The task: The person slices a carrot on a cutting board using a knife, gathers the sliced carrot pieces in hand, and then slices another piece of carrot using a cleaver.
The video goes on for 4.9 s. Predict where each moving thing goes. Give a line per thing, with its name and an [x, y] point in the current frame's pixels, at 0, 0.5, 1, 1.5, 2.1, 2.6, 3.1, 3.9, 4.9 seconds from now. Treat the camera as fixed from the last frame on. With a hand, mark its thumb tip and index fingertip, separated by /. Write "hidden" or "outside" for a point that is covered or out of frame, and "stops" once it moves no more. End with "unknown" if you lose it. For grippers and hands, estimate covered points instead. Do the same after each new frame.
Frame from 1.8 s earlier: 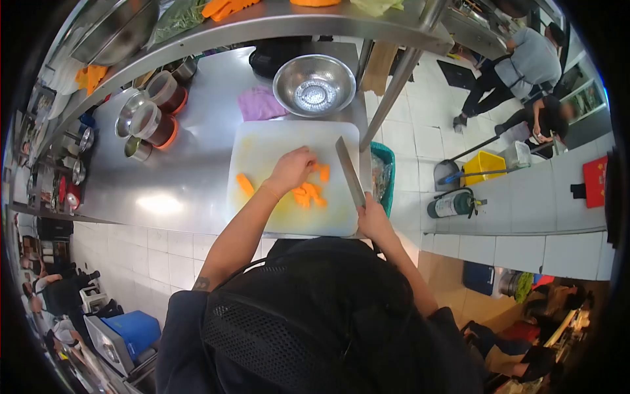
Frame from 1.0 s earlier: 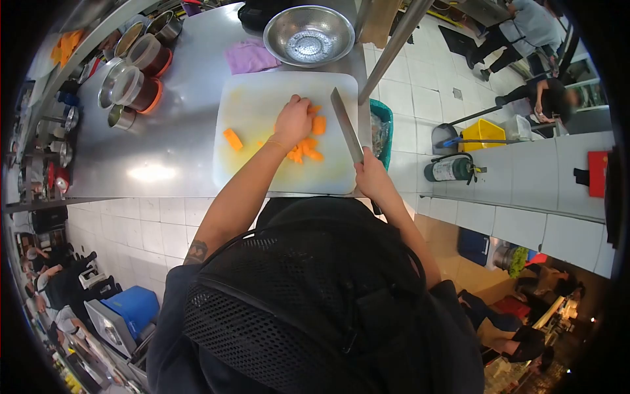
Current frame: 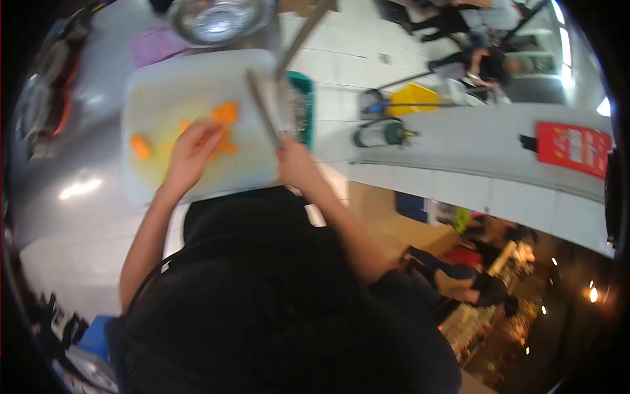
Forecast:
large steel kitchen knife: [268, 118] [270, 123] [267, 119] [267, 119] [267, 118] [271, 120] [270, 120] [251, 122] [226, 113]
left hand: [217, 134]/[220, 125] [136, 207]/[192, 199] [113, 185]/[164, 162] [118, 188]/[166, 163] [148, 200]/[200, 197] [166, 204]/[223, 200] [284, 208]/[301, 186] [228, 110]/[232, 106] [223, 110]/[225, 107]
right hand: [278, 150]/[281, 135] [275, 149]/[278, 138] [273, 144]/[276, 135] [271, 144]/[277, 134] [275, 146]/[279, 130] [278, 144]/[274, 128] [279, 146]/[272, 130] [263, 161]/[267, 141] [242, 154]/[244, 138]

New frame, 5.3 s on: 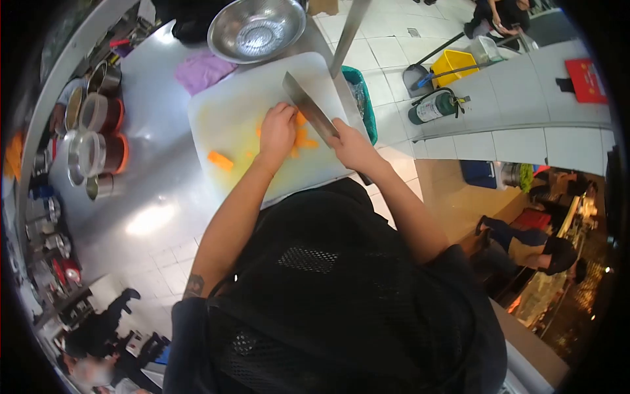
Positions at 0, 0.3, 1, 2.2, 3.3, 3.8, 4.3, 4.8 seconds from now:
large steel kitchen knife: [316, 114] [317, 110] [318, 110] [302, 103] [303, 107] [310, 108] [300, 114] [295, 112]
small stack of carrot slices: [298, 117] [307, 113] [312, 112] [304, 116] [300, 106] stops
right hand: [333, 134]/[334, 125] [342, 141]/[341, 129] [348, 145]/[343, 131] [326, 133]/[321, 119] [332, 140]/[330, 130] [335, 135]/[334, 122] [331, 146]/[326, 133] [326, 139]/[321, 128]

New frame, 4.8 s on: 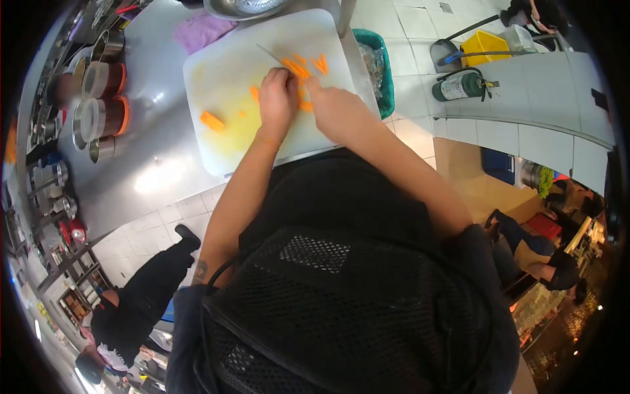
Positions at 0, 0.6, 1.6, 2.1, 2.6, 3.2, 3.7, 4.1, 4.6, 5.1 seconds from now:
large steel kitchen knife: [289, 70] [292, 71] [311, 79] [308, 77] [315, 80] [303, 87] [291, 83] [298, 87] [312, 76] [298, 88]
small stack of carrot slices: [297, 66] [297, 66] [311, 64] stops
loose pile of carrot slices: [302, 103] [302, 103] [298, 104] [287, 101] [297, 86] stops
left hand: [292, 78]/[291, 74] [290, 77]/[290, 76] [285, 106]/[292, 98] [303, 104]/[302, 96] [287, 88]/[283, 75] [291, 86]/[293, 82] [290, 93]/[292, 87] [292, 92]/[292, 88] [291, 90]/[300, 84] [295, 93]/[295, 89]
right hand: [323, 102]/[319, 89] [329, 107]/[323, 92] [348, 102]/[341, 91] [342, 102]/[342, 93] [347, 106]/[346, 95] [342, 120]/[341, 112] [333, 106]/[325, 93] [341, 116]/[333, 104] [342, 102]/[342, 90] [337, 117]/[335, 106]

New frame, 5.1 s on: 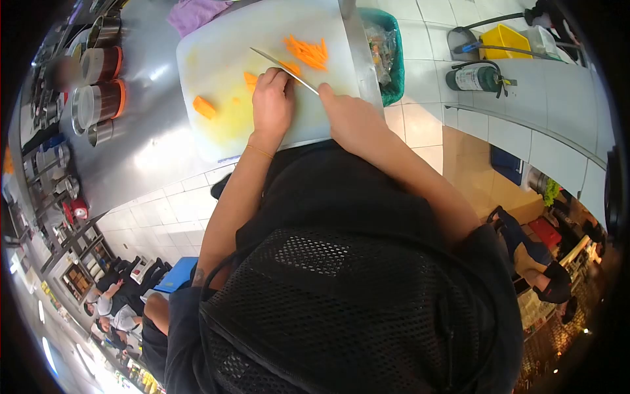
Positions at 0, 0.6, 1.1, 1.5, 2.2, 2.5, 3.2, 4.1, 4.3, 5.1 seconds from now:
large steel kitchen knife: [292, 75] [289, 79] [300, 81] [297, 80] [315, 66] [304, 74] [299, 89] [300, 56] [315, 68] [315, 76]
loose pile of carrot slices: [288, 75] [282, 81] [258, 104] [275, 111] [295, 94] [299, 89] [284, 90] [268, 126] stops
left hand: [291, 79]/[291, 74] [288, 83]/[288, 78] [251, 88]/[258, 71] [268, 96]/[278, 82] [290, 82]/[299, 73] [292, 86]/[299, 76] [294, 88]/[295, 81] [268, 77]/[266, 66] [287, 57]/[287, 46] [294, 67]/[292, 64]
right hand: [334, 108]/[332, 95] [329, 113]/[329, 106] [330, 109]/[331, 98] [341, 117]/[334, 103] [351, 109]/[348, 93] [344, 119]/[340, 104] [342, 129]/[341, 119] [336, 101]/[340, 89] [345, 110]/[349, 99] [349, 117]/[347, 105]

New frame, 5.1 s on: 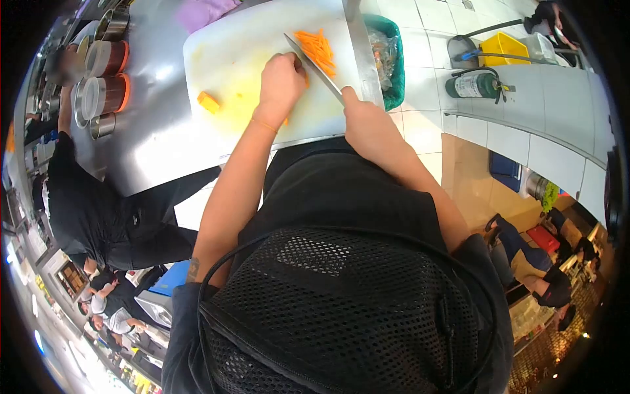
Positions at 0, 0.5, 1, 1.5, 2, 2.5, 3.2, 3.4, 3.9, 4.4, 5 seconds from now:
large steel kitchen knife: [320, 74] [306, 73] [306, 76] [302, 62] [331, 76] [323, 78] [320, 78] [321, 78] [307, 83] [306, 84] [292, 69]
loose pile of carrot slices: [285, 119] [285, 119] [285, 119] [285, 119] [282, 106] [285, 102] [291, 110] hidden hidden hidden hidden
left hand: [299, 66]/[296, 63] [298, 77]/[300, 74] [297, 77]/[299, 73] [238, 78]/[246, 64] [272, 82]/[273, 78] [279, 87]/[278, 79] [283, 81]/[286, 78] [306, 86]/[311, 85] [308, 94]/[311, 89] [307, 93]/[308, 88] [303, 92]/[308, 85]
right hand: [352, 114]/[350, 102] [343, 111]/[338, 98] [331, 109]/[336, 99] [327, 101]/[328, 86] [354, 105]/[356, 91] [349, 109]/[350, 96] [348, 110]/[351, 101] [347, 111]/[349, 101] [350, 122]/[342, 106] [348, 116]/[345, 104] [322, 88]/[324, 79]

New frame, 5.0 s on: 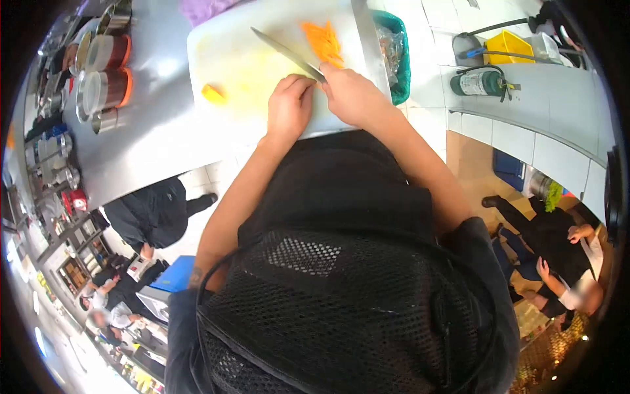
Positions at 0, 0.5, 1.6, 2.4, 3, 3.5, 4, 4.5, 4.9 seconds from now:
large steel kitchen knife: [298, 61] [329, 87] [328, 73] [319, 72] [312, 73] [333, 89] [325, 69] [320, 67] [311, 74]
loose pile of carrot slices: hidden [294, 104] [285, 99] [313, 78] [308, 74] [289, 100] [292, 95] [303, 78] [305, 82]
left hand: [309, 85]/[314, 78] [298, 109]/[291, 93] [267, 96]/[268, 82] [310, 79]/[312, 74] [309, 81]/[310, 76] [285, 102]/[275, 89] [295, 99]/[302, 86] [301, 78]/[293, 60] [299, 86]/[303, 71]
right hand: [329, 81]/[330, 72] [359, 120]/[361, 111] [356, 107]/[359, 96] [364, 111]/[358, 97] [357, 107]/[351, 96] [362, 113]/[361, 101] [359, 103]/[359, 92] [352, 100]/[354, 88] [351, 105]/[351, 93]

